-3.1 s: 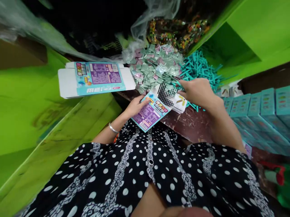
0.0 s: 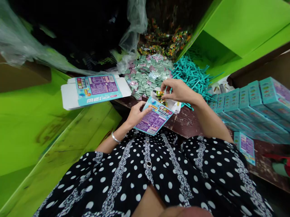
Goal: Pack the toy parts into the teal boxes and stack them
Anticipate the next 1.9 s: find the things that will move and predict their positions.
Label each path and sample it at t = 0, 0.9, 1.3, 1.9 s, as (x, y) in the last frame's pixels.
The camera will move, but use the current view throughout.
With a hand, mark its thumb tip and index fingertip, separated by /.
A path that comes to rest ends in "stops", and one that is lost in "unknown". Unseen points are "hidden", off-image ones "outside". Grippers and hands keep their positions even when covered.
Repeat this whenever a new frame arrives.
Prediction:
teal and purple toy box: (153, 117) (154, 118) (156, 124) (158, 130)
left hand: (152, 107)/(149, 107) (149, 110)/(145, 97) (150, 112)/(151, 110) (162, 114)/(155, 112)
right hand: (162, 98)/(162, 93) (179, 90)/(172, 92) (167, 118)/(167, 111) (167, 118)/(169, 118)

